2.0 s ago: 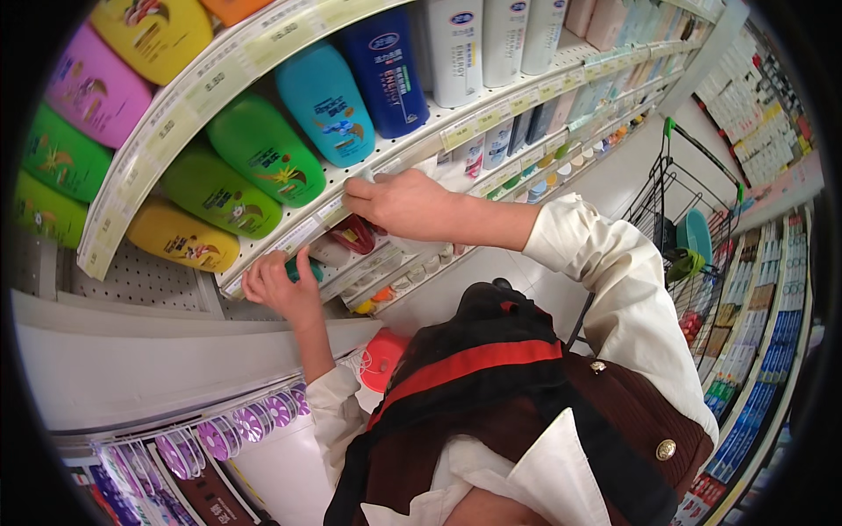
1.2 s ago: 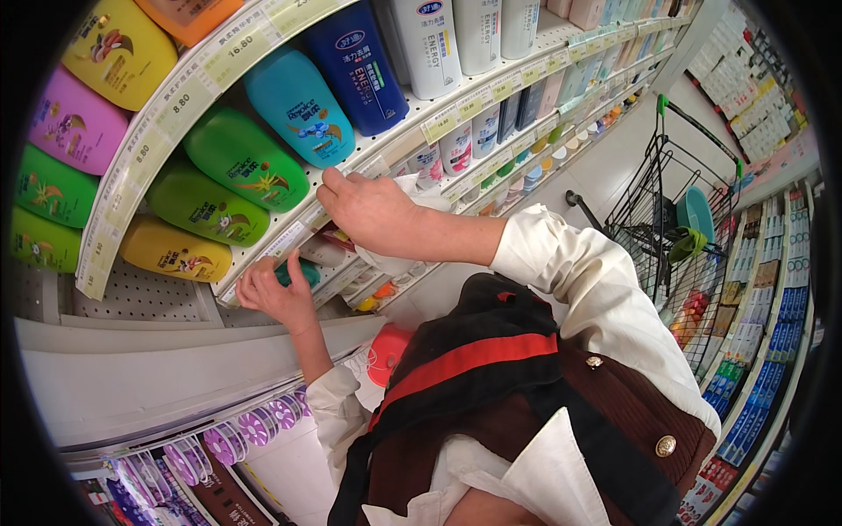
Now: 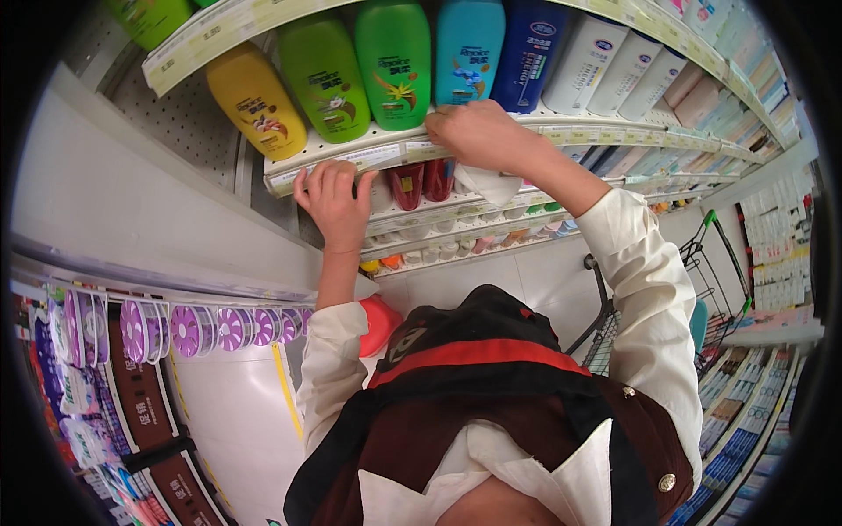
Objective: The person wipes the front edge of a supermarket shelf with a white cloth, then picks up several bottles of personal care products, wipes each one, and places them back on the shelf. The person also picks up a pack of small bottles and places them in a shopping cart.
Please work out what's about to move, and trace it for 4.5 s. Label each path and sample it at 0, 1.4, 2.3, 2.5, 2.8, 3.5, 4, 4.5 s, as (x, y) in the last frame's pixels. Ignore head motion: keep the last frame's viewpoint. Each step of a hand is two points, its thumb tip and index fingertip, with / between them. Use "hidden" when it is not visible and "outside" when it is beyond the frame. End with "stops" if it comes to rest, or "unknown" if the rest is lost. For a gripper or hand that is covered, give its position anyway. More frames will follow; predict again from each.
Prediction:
white cloth: (489, 184) (443, 194) (433, 194) (421, 198) (413, 200) (447, 189) (451, 182) (485, 184)
yellow and white price tag: (424, 147) (376, 155) (369, 152) (361, 157) (358, 156) (372, 147) (390, 153) (404, 152)
right hand: (447, 139)/(445, 135) (401, 144)/(392, 139) (401, 149)/(389, 140) (387, 154)/(377, 145) (380, 155)/(372, 146) (400, 139)/(397, 133) (407, 142)/(395, 141) (444, 136)/(437, 130)

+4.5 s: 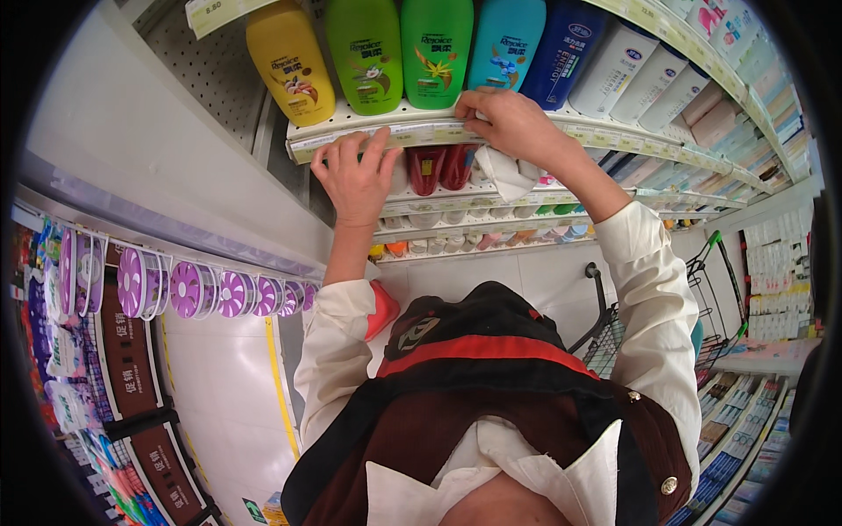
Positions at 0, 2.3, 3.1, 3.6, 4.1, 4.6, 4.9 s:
white cloth: (507, 174) (598, 191) (601, 177) (600, 174) (595, 178) (561, 163) (566, 171)
yellow and white price tag: (585, 134) (585, 135) (584, 134) (580, 133) (577, 129) (525, 118) (530, 123)
left hand: (396, 150)/(385, 131) (513, 145)/(527, 135) (524, 145)/(538, 137) (517, 149)/(537, 138) (515, 149)/(536, 137) (519, 159)/(534, 139) (521, 158)/(531, 133)
right hand: (472, 122)/(465, 115) (578, 141)/(574, 134) (580, 133)/(581, 131) (577, 133)/(581, 129) (573, 126)/(579, 125) (532, 107)/(540, 102) (545, 122)/(543, 116)

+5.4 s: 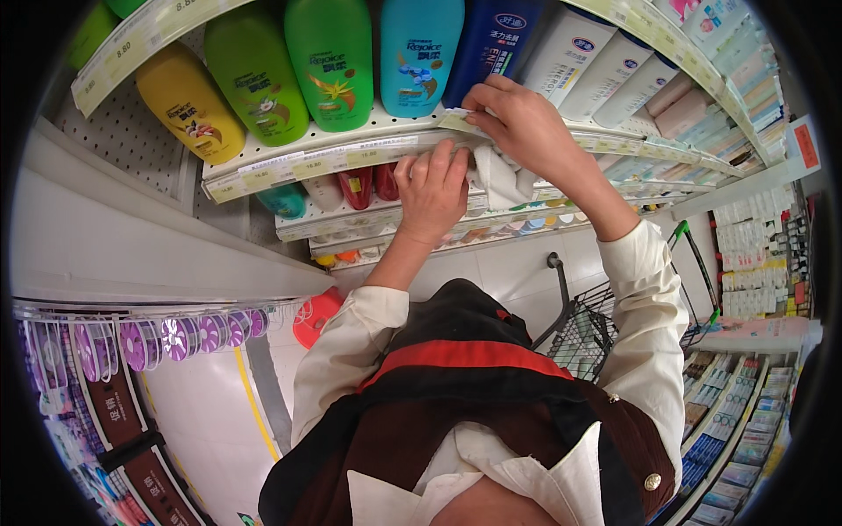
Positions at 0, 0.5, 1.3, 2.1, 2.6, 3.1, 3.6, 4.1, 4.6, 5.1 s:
white cloth: (501, 178) (486, 185) (481, 189) (532, 255) (572, 207) (563, 200) (518, 213) (532, 211) (588, 183) (581, 170)
yellow and white price tag: (458, 121) (414, 134) (412, 143) stops
yellow and white price tag: hidden hidden hidden (560, 139) (562, 141) (555, 137) (540, 140) stops
left hand: (456, 173)/(461, 150) (455, 182)/(451, 159) (454, 183)/(450, 156) (452, 171)/(455, 137) (465, 155)/(466, 135) (462, 154)/(463, 140) (496, 159)/(502, 129) (512, 144)/(518, 127) (508, 146)/(511, 131) (505, 147)/(507, 134)
right hand: (476, 118)/(475, 108) (425, 130)/(426, 120) (427, 131)/(423, 129) (490, 197)/(479, 181) (564, 160)/(564, 136) (555, 157)/(551, 139) (525, 161)/(534, 149) (531, 161)/(534, 148) (537, 159)/(542, 146) (541, 162)/(545, 153)

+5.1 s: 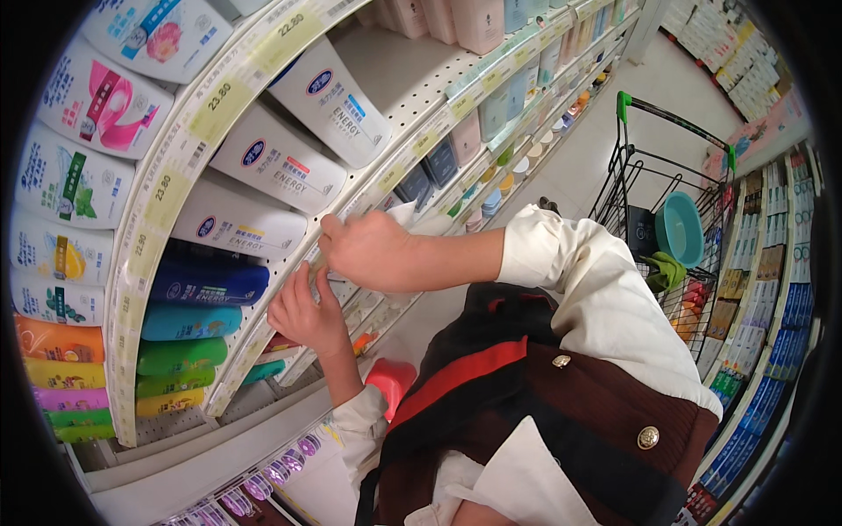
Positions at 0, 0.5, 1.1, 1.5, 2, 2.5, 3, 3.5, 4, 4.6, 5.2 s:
white cloth: (400, 214) (402, 310) (380, 260) (380, 251) (374, 258) (374, 251) (353, 267) (333, 285) (335, 284) (338, 292) (433, 211)
yellow and white price tag: (316, 260) (321, 261) (311, 260) (297, 276) (304, 266) (307, 268) (298, 268) (280, 302) (282, 306) (278, 312) (276, 311)
left hand: (317, 269)/(303, 265) (326, 263)/(315, 264) (328, 267)/(319, 266) (327, 265)/(323, 267) (325, 268)/(316, 262) (325, 274)/(315, 263) (331, 276)/(318, 269) (331, 273)/(307, 266) (331, 274)/(306, 266) (334, 273)/(318, 264) (339, 254)/(323, 249)
right hand: (347, 259)/(344, 246) (358, 274)/(339, 249) (332, 237)/(326, 238) (321, 250)/(305, 265) (321, 254)/(311, 253) (321, 253)/(315, 255) (299, 253)/(296, 251) (268, 300)/(267, 296) (273, 305)/(270, 302) (289, 300)/(274, 306) (375, 190)/(353, 193)

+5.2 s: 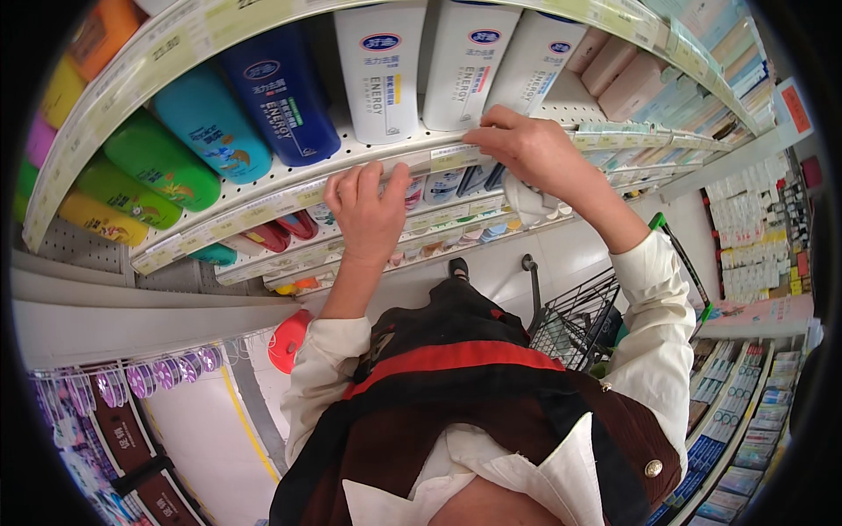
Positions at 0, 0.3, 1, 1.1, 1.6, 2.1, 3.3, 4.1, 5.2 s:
white cloth: (531, 200) (512, 189) (508, 179) (509, 181) (497, 191) (450, 202) (472, 245) (546, 196) (546, 180)
yellow and white price tag: (454, 151) (427, 155) (424, 157) (425, 155) (420, 161) (381, 169) (396, 166) stops
yellow and white price tag: hidden hidden hidden hidden hidden hidden (517, 146) (508, 147) (494, 149)
left hand: (407, 181)/(403, 165) (393, 183)/(403, 172) (407, 180)/(401, 167) (407, 180)/(402, 167) (408, 179)/(397, 169) (399, 181)/(385, 169) (383, 187)/(374, 160) (473, 168)/(478, 148) (468, 169)/(480, 162)
right hand: (493, 150)/(475, 138) (453, 154)/(441, 154) (448, 151)/(446, 147) (449, 148)/(450, 145) (444, 150)/(440, 147) (400, 161)/(379, 150) (449, 206)/(420, 193) (527, 158)/(510, 140) (506, 142)/(499, 138)

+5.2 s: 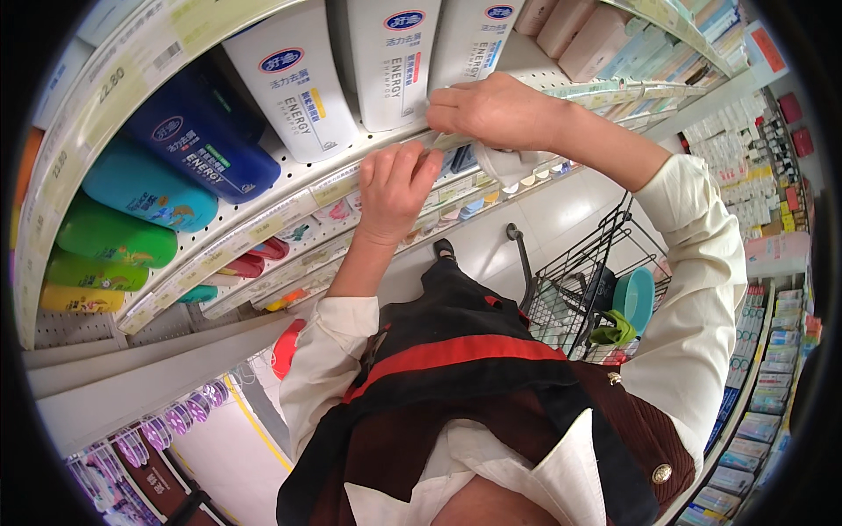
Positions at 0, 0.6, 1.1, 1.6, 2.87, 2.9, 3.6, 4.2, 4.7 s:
white cloth: (510, 162) (456, 188) (465, 195) (550, 156) (549, 146) (548, 145) (504, 166) (526, 213) (515, 288)
yellow and white price tag: (447, 138) (398, 153) (400, 151) (389, 160) hidden hidden hidden hidden hidden
yellow and white price tag: (515, 117) (515, 117) (515, 117) (508, 119) (481, 126) (480, 124) (448, 135) (476, 128) (476, 128)
left hand: (424, 163)/(435, 154) (416, 186)/(417, 179) (412, 184)/(413, 178) (426, 161)/(436, 137) (426, 158)/(440, 145) (426, 158)/(440, 145) (427, 158)/(440, 143) (438, 169)/(446, 131) (467, 165)/(468, 130)
right hand: (459, 128)/(452, 124) (406, 150)/(401, 145) (425, 147)/(400, 146) (519, 113)/(506, 102) (504, 113)/(500, 110) (502, 114)/(498, 110) (470, 135)/(454, 132) (500, 167)/(491, 155) (516, 246)/(514, 234)

